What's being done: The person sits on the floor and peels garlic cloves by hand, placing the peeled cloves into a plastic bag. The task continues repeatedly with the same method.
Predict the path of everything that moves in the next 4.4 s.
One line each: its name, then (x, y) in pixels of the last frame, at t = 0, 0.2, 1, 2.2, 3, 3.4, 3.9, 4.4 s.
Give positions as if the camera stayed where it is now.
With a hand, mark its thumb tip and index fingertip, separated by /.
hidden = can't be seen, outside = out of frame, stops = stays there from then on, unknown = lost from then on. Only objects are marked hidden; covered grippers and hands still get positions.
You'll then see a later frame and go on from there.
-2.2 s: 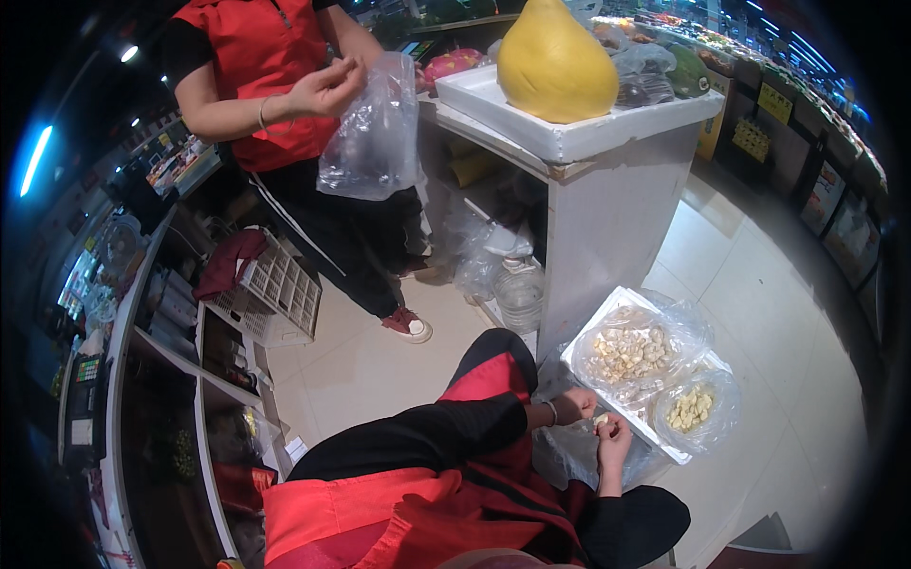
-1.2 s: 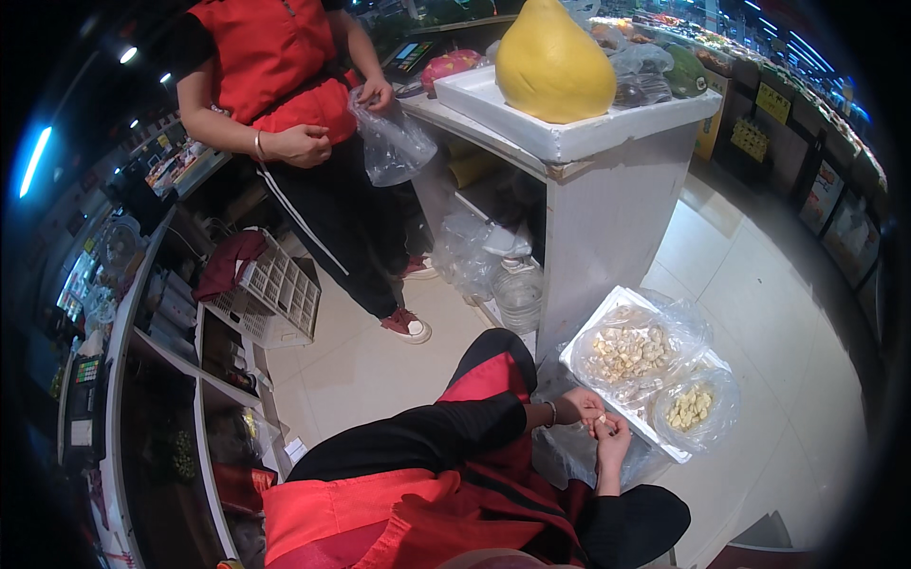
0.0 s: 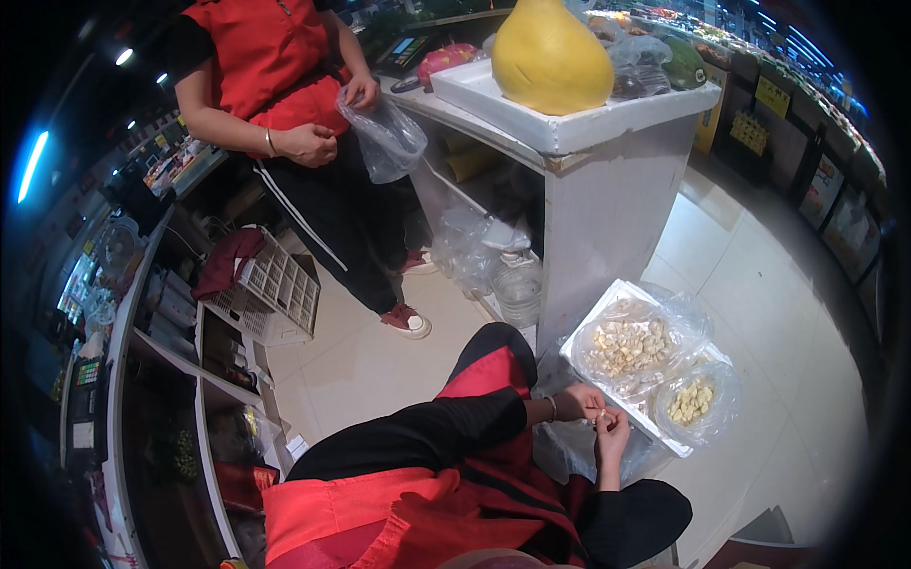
garlic clove: hidden hidden hidden hidden hidden (606, 398) (601, 412) (588, 411)
left hand: (599, 414)/(599, 409) (598, 415)/(598, 411) (597, 405)/(593, 398) (602, 335)/(604, 335) (628, 356)/(633, 350) (606, 401)/(610, 397) (601, 407)/(599, 417) (595, 411)/(582, 418)
right hand: (599, 416)/(605, 411) (599, 416)/(604, 411) (604, 413)/(611, 405) (691, 403)/(699, 396) (622, 403)/(622, 404) (609, 402)/(607, 401) (603, 411)/(604, 412) (597, 412)/(592, 417)

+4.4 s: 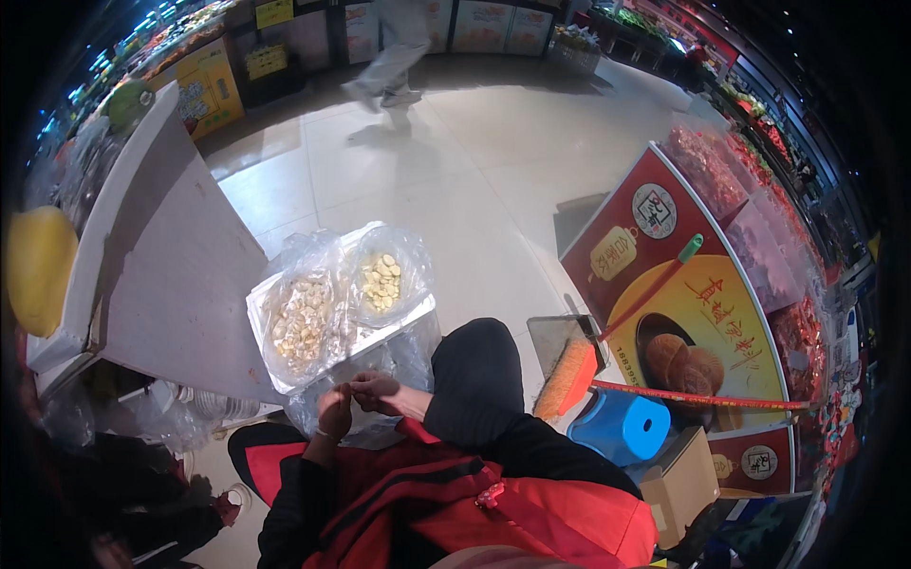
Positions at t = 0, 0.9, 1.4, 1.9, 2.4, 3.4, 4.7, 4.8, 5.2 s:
garlic clove: (346, 390) (348, 386) (350, 376) (343, 384) (349, 375) (363, 363) (363, 373) stops
left hand: (347, 385)/(353, 395) (338, 379)/(353, 394) (337, 374)/(346, 379) (339, 385)/(347, 382) (338, 378)/(348, 370) (358, 385)/(361, 382) (359, 378)/(358, 371) stops
right hand: (349, 382)/(353, 388) (345, 383)/(350, 390) (349, 377)/(349, 374) (346, 388)/(351, 381) (348, 380)/(351, 375) (369, 361)/(362, 362) (367, 364)/(365, 372) stops

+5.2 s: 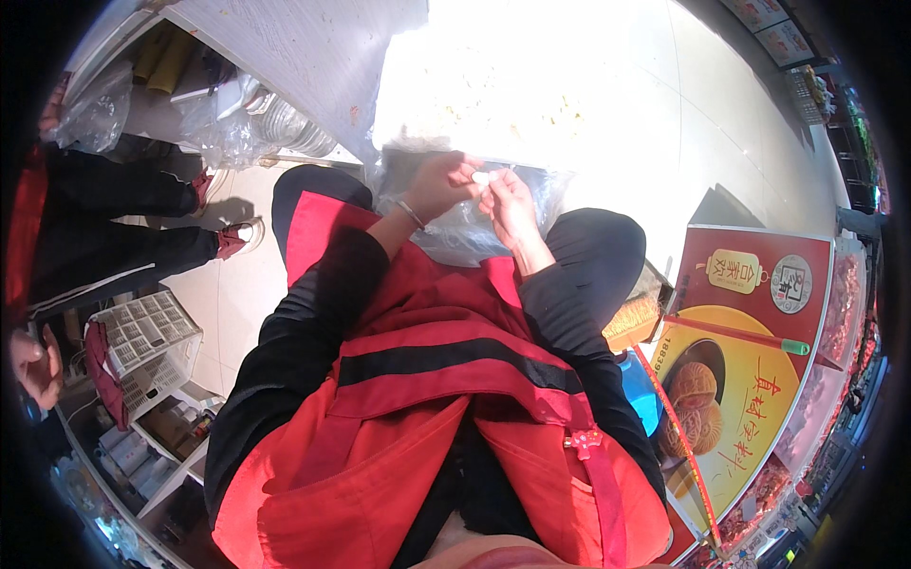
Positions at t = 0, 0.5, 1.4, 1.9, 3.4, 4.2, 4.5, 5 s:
garlic clove: hidden hidden hidden hidden hidden hidden (479, 135) (480, 166)
left hand: (477, 183)/(481, 173) (473, 184)/(474, 171) (479, 183)/(477, 198) (469, 172)/(466, 185) (451, 155)/(455, 142) (441, 103)/(439, 92) (467, 138)/(470, 123) (476, 168)/(477, 163)
right hand: (494, 173)/(489, 179) (494, 175)/(493, 184) (494, 184)/(490, 189) (479, 181)/(482, 178) (566, 120)/(579, 111) (481, 168)/(477, 166) (491, 157)/(490, 142) (481, 171)/(482, 161)

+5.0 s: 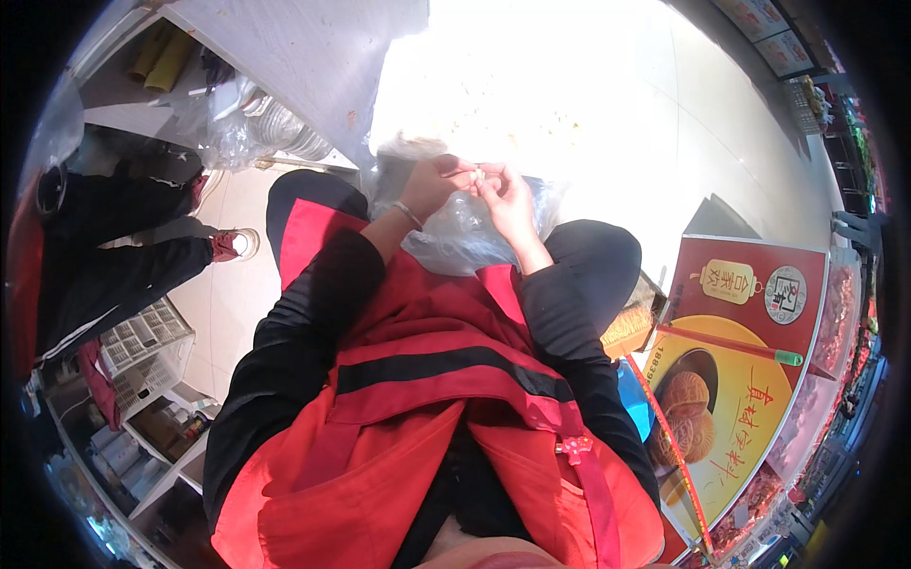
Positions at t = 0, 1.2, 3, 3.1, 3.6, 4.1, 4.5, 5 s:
left hand: (473, 176)/(473, 172) (469, 180)/(463, 186) (470, 185)/(470, 179) (469, 186)/(468, 181) (471, 190)/(461, 185) (448, 167)/(441, 164) (471, 186)/(471, 183) (468, 188)/(469, 186)

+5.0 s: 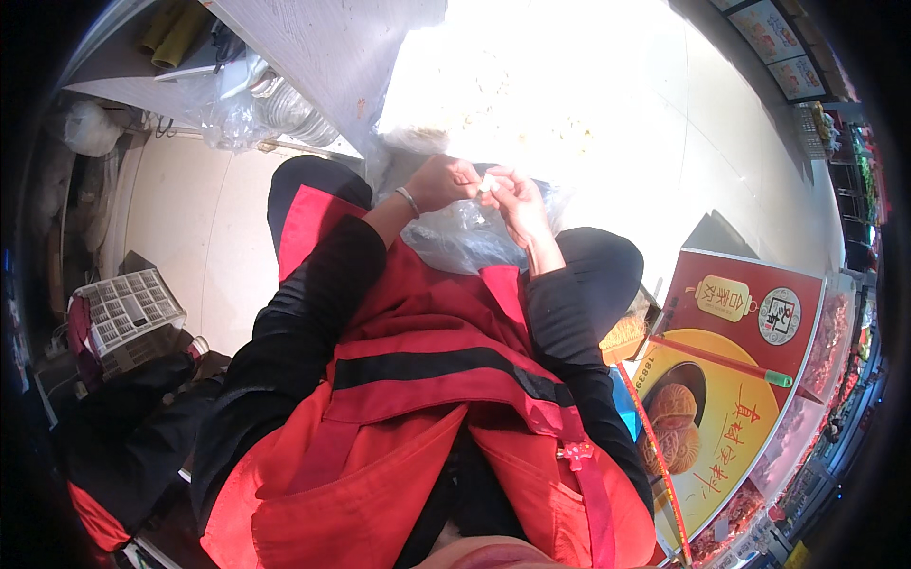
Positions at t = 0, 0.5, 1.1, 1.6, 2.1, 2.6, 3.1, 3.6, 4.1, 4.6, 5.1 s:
left hand: (475, 187)/(476, 185) (467, 171)/(462, 167) (485, 189)/(483, 178) (487, 189)/(484, 181) (486, 189)/(478, 185) (482, 180)/(472, 179) (475, 167)/(465, 166) (469, 173)/(469, 167) (438, 117)/(439, 108) (429, 116)/(417, 109) (426, 106)/(428, 109)
right hand: (492, 182)/(489, 172) (482, 188)/(482, 175) (498, 176)/(496, 167) (495, 176)/(496, 170) (496, 174)/(498, 169) (496, 176)/(496, 168) (492, 177)/(489, 167) (497, 176)/(491, 166) (539, 142)/(530, 146) (549, 142)/(543, 135) (494, 170)/(489, 172)

